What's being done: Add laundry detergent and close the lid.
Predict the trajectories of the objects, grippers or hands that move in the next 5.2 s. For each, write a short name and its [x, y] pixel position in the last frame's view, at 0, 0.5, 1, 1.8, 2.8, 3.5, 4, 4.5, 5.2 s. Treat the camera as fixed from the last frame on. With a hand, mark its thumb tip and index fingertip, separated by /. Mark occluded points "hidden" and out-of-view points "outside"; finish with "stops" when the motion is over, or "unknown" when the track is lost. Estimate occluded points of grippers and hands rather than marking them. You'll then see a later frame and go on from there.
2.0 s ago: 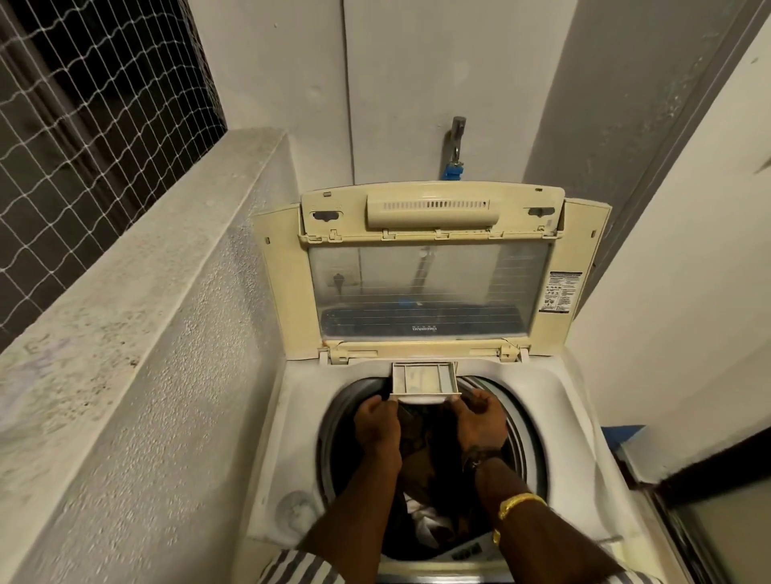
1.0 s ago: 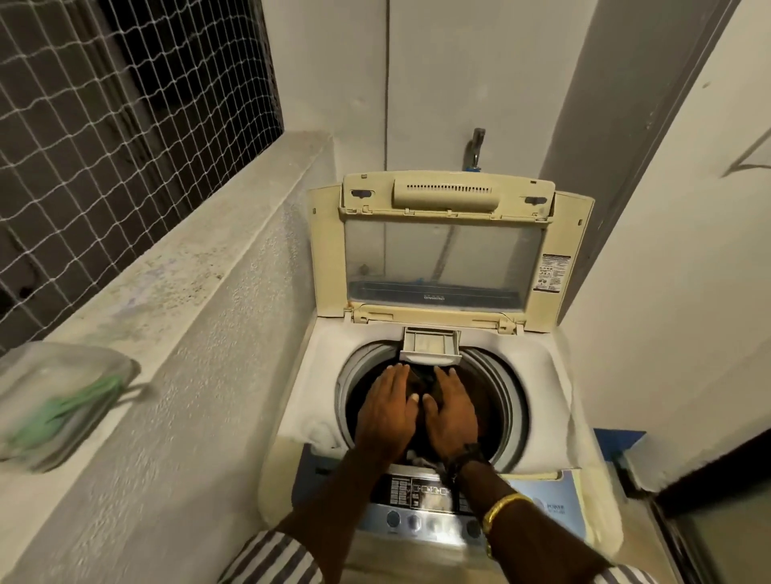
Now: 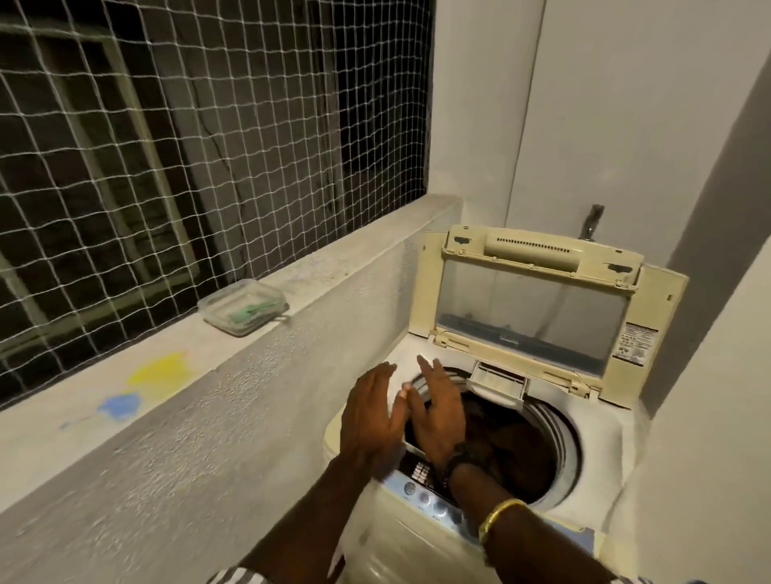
clear plastic detergent container: [243, 306] [243, 306] [238, 297] [268, 289] [390, 325] [445, 368] [478, 380] [489, 386] [478, 378]
small green scoop: [254, 311] [254, 311] [254, 311] [276, 299] [394, 337] [449, 382] [475, 392] stops
left hand: [403, 391]/[394, 365] [302, 315]/[287, 302] [261, 295]/[211, 281] [276, 289]/[229, 275] [374, 335]/[357, 316] [424, 381]/[416, 360] [450, 385]/[453, 368] [465, 387]/[464, 375] [458, 377]/[455, 370]
right hand: [411, 384]/[419, 359] [312, 315]/[327, 291] [269, 295]/[286, 278] [286, 289]/[303, 276] [391, 337]/[414, 324] [446, 390]/[457, 379] [480, 393]/[479, 389] [488, 394]/[488, 388] [487, 394]/[486, 392]

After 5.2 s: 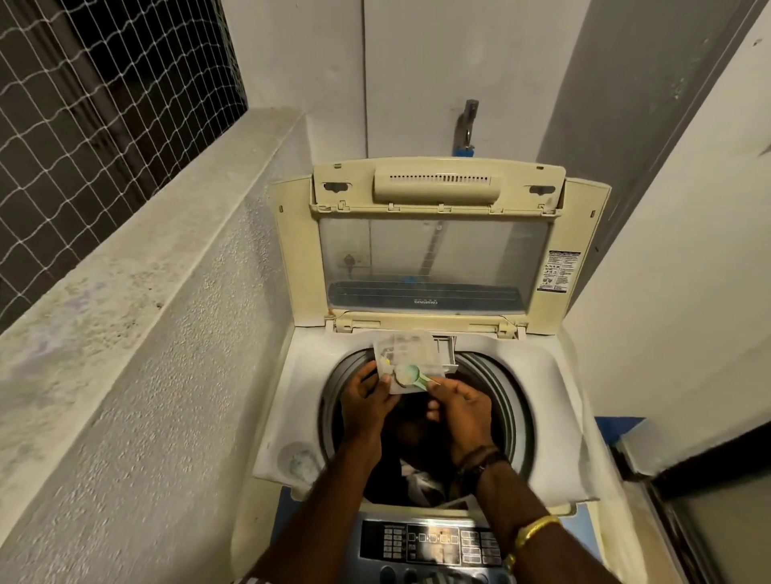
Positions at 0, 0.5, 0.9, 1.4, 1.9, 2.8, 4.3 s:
clear plastic detergent container: [407, 361] [377, 351] [380, 352] [383, 354] stops
small green scoop: [416, 377] [442, 345] [435, 347] [438, 341] [413, 353] [421, 347] [415, 342]
left hand: [389, 378]/[380, 366] [360, 367]/[352, 355] [364, 368]/[358, 354] [365, 369]/[358, 353] [375, 366]/[364, 349] stops
right hand: [430, 387]/[427, 383] [452, 355]/[452, 352] [441, 357]/[441, 350] [452, 346]/[452, 339] [417, 335]/[415, 331] [437, 340]/[437, 337] [433, 328]/[430, 327]

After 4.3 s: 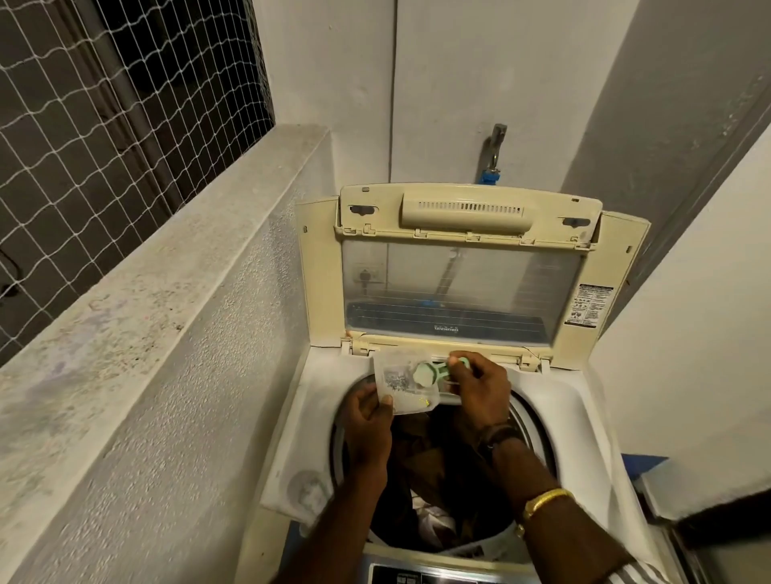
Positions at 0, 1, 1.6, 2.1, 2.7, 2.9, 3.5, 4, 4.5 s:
clear plastic detergent container: [406, 380] [414, 375] [390, 376] [387, 377] [390, 377] [388, 379] [406, 389] [398, 396] [395, 410]
small green scoop: [435, 372] [420, 390] [449, 369] [454, 373] [446, 370] [453, 377] [421, 376] [400, 410] [408, 425]
left hand: [390, 398]/[380, 380] [405, 397]/[384, 380] [373, 394]/[362, 383] [373, 396]/[360, 384] [374, 398]/[362, 383] [375, 395]/[363, 382] [388, 403]/[379, 392] [378, 412]/[372, 399] [374, 426]/[369, 414]
right hand: [454, 359]/[451, 357] [434, 380]/[431, 377] [472, 367]/[470, 365] [469, 364]/[464, 367] [459, 369]/[454, 369] [466, 372]/[462, 371] [448, 377]/[446, 378] [423, 412]/[426, 420] [436, 416]/[438, 408]

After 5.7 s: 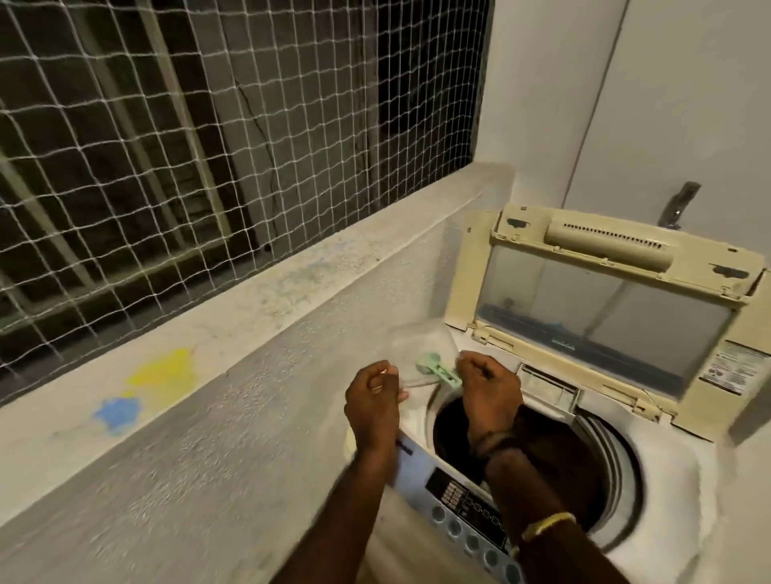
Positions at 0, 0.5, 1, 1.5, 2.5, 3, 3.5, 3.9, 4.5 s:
clear plastic detergent container: [419, 355] [340, 283] [284, 272] [277, 272] [282, 277] stops
small green scoop: [437, 368] [359, 293] [305, 277] [296, 276] stops
left hand: [390, 371]/[388, 365] [309, 302]/[298, 293] [260, 291]/[247, 286] [270, 288]/[245, 282] [352, 317]/[349, 312] [434, 358]/[431, 350] [478, 355]/[477, 350] [492, 348]/[494, 345] [494, 364]/[501, 367]
right hand: [460, 360]/[462, 353] [385, 284]/[384, 277] [329, 270]/[324, 262] [321, 274]/[318, 263] [382, 306]/[381, 297] [458, 356]/[457, 346] [510, 358]/[509, 352] [532, 370]/[533, 365] [559, 401]/[558, 398]

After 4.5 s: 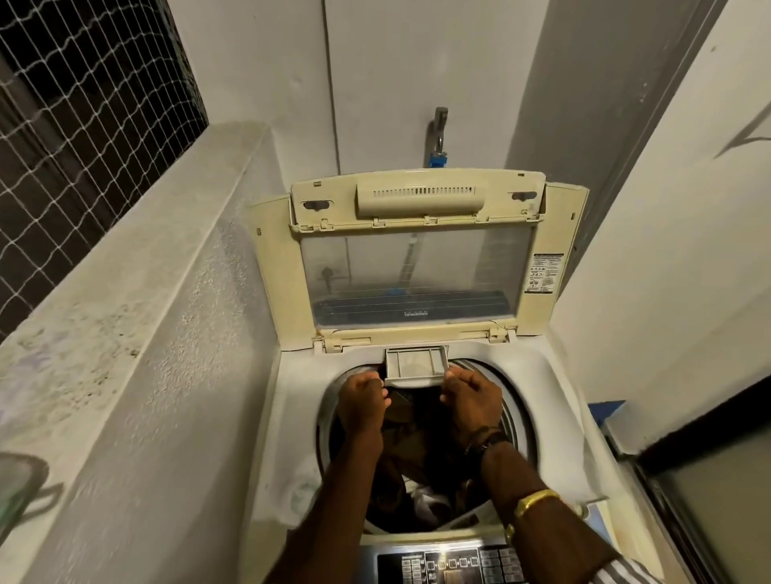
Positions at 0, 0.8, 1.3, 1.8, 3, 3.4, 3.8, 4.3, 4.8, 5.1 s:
white detergent drawer: [416, 366] [417, 366] [416, 361] stops
left hand: [373, 376]/[381, 374] [389, 382]/[392, 381] [390, 372]/[391, 373] [389, 360]/[389, 360] [384, 353]/[391, 364] [398, 350]/[401, 358] [407, 276]/[396, 276] [409, 194]/[397, 174] [404, 199]/[395, 161] [405, 209]/[396, 168]
right hand: [448, 378]/[446, 375] [447, 377]/[447, 378] [445, 368]/[445, 368] [441, 355]/[443, 362] [439, 346]/[444, 357] [437, 340]/[442, 345] [435, 275]/[444, 273] [435, 180]/[448, 156] [429, 201]/[437, 167] [432, 203]/[439, 173]

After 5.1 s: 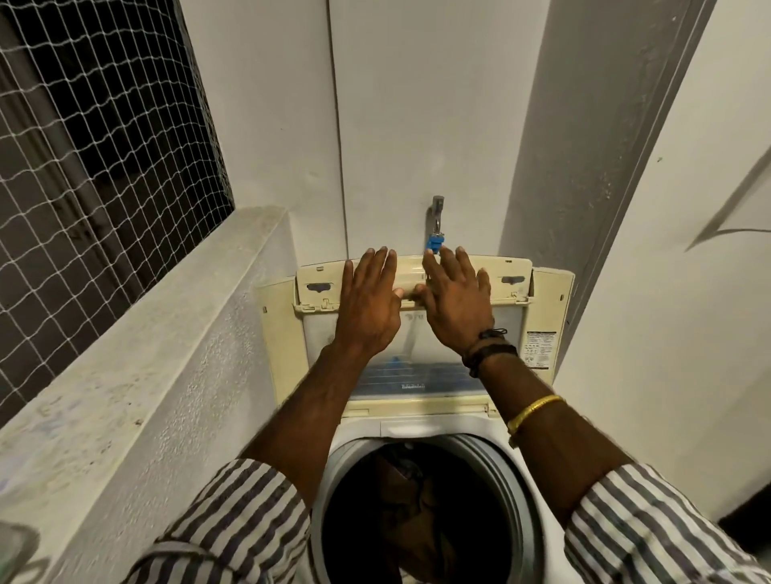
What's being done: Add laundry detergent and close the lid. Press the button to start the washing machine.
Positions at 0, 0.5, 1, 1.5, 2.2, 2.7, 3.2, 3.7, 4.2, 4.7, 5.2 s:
washing machine lid with window: [413, 335] [416, 343] [421, 359] [423, 388] [423, 428] [426, 464] [424, 480] stops
left hand: [398, 288]/[390, 253] [403, 316]/[392, 273] [401, 336]/[393, 302] [404, 384]/[415, 367] [416, 503]/[421, 472] outside outside outside outside outside outside
right hand: [422, 284]/[429, 257] [430, 300]/[437, 272] [451, 331]/[446, 304] [468, 387]/[460, 369] [465, 502]/[469, 485] outside/[464, 580] outside outside outside outside outside

